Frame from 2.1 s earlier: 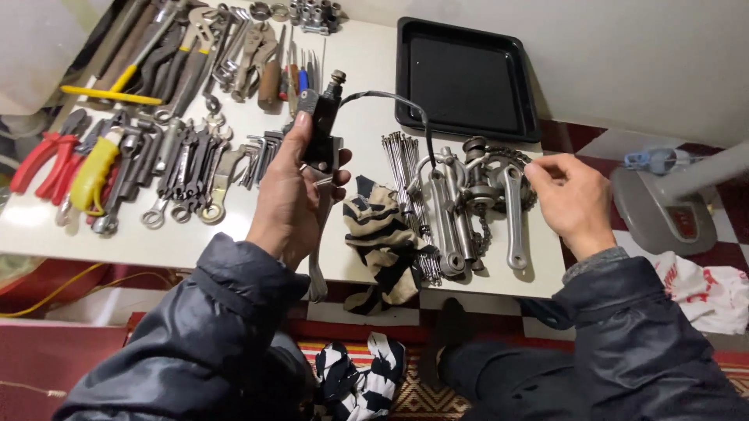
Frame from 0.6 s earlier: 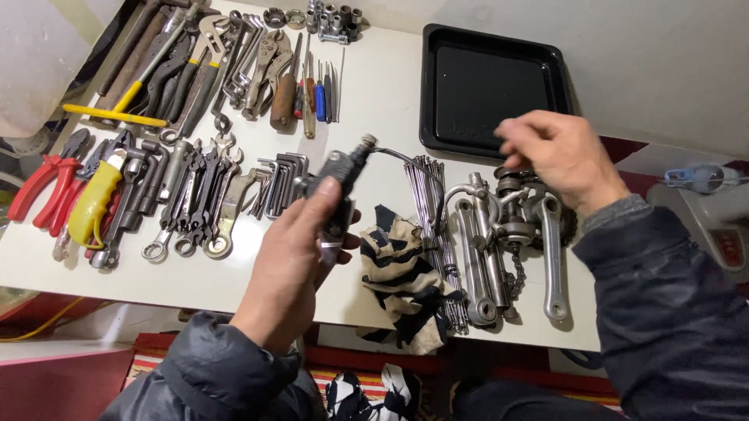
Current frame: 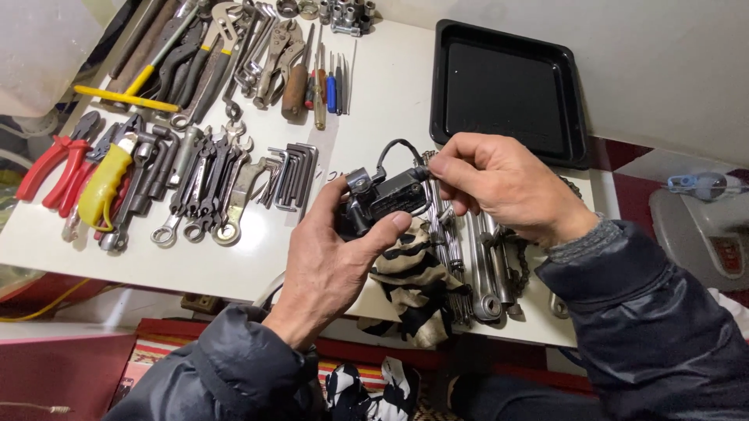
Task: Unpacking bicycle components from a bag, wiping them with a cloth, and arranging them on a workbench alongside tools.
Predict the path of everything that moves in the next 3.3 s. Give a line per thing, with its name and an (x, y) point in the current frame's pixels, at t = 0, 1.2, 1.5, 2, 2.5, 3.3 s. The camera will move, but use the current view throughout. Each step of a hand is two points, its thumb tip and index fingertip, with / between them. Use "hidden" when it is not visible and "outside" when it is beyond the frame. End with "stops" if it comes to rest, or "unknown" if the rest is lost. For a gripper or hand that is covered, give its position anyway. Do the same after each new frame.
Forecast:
black brake master cylinder with silver lever: (384, 201) (362, 203) (374, 191) (379, 194) (375, 203) (371, 209)
black metal tray: (509, 94) (511, 91) (512, 90) (512, 90) (529, 102) (710, 212)
silver brake caliper and crank arm: (482, 257) (482, 257) (482, 257) (482, 257) (482, 257) (474, 205)
metal tube: (503, 271) (503, 271) (503, 271) (503, 271) (503, 271) (488, 195)
left hand: (403, 214)/(372, 186) (388, 204)/(345, 226) (396, 191)/(366, 213) (404, 197)/(368, 217) (412, 204)/(354, 215) (496, 271)/(546, 235)
right hand: (430, 162)/(435, 185) (589, 144)/(609, 148) (571, 141)/(593, 134) (578, 127)/(593, 128) (603, 146)/(612, 150) (717, 398)/outside

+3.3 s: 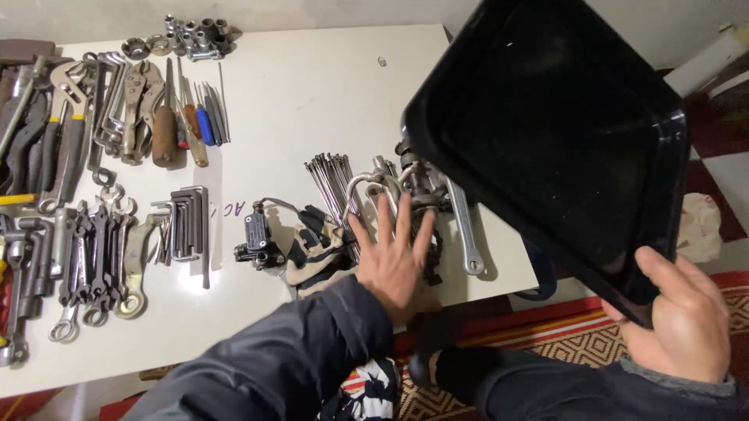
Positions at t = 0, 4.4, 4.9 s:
black metal tray: (556, 146) hidden (572, 135)
black and beige striped cloth: (316, 251) (341, 296) (344, 312)
bundle of spokes: (336, 193) (352, 227) (344, 223)
silver brake caliper and crank arm: (374, 196) (329, 90) (329, 90)
metal tube: (387, 181) (361, 88) (361, 88)
metal axle hub with chain: (419, 175) (391, 80) (391, 80)
left hand: (400, 257)/(432, 210) (368, 232)/(328, 237) (355, 197)/(328, 207)

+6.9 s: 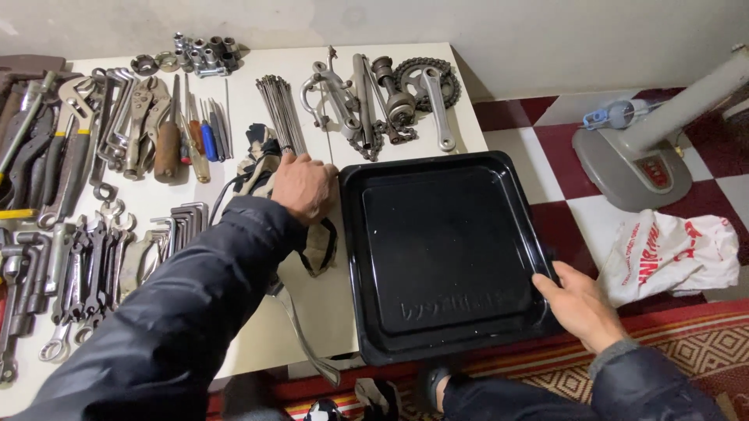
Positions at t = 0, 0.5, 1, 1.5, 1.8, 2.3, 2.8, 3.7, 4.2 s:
black metal tray: (445, 251) (447, 255) (432, 254) (429, 244) (425, 242) (422, 241) (424, 231) (433, 229) (433, 229)
black and beige striped cloth: (287, 210) (277, 203) (277, 203) (277, 203) (277, 203) (277, 203) (277, 203) (263, 209) (278, 284)
silver crank arm with chainring: (433, 96) (433, 96) (432, 91) (429, 76) stops
metal tube: (363, 101) (363, 101) (363, 101) (363, 101) (363, 101) (352, 93) (351, 80) (342, 96) (342, 96)
metal axle hub with chain: (393, 94) (393, 94) (393, 94) (393, 94) (385, 87) (372, 75) (381, 88) stops
left hand: (334, 179)/(325, 182) (396, 284)/(382, 243) (428, 341)/(417, 347) (432, 334)/(419, 336) (431, 329)/(423, 336) (431, 330)/(426, 338) (422, 320)/(414, 324) (286, 361)/(256, 358) (277, 332)/(248, 346)
right hand: (538, 275)/(545, 280) (507, 215)/(522, 203) (441, 138)/(449, 119) (402, 133)/(414, 92) (385, 127)/(393, 86) (365, 151)/(349, 116) (362, 133)/(354, 113) (272, 232)/(276, 209) (304, 297)/(293, 278)

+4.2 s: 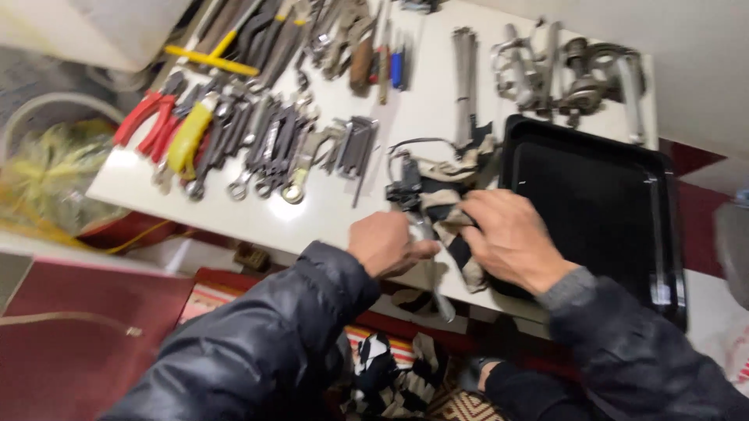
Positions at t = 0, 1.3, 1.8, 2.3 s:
black and beige striped cloth: (454, 205) (468, 182) stops
wooden-handled file: (362, 62) (364, 51) (361, 50) (495, 182)
left hand: (435, 244)/(397, 247) (377, 67)/(352, 75) (368, 63)/(354, 75) (487, 226)/(478, 227)
right hand: (461, 227)/(458, 208) (528, 327)/(529, 283) (530, 315)/(521, 283) (508, 220)/(484, 196)

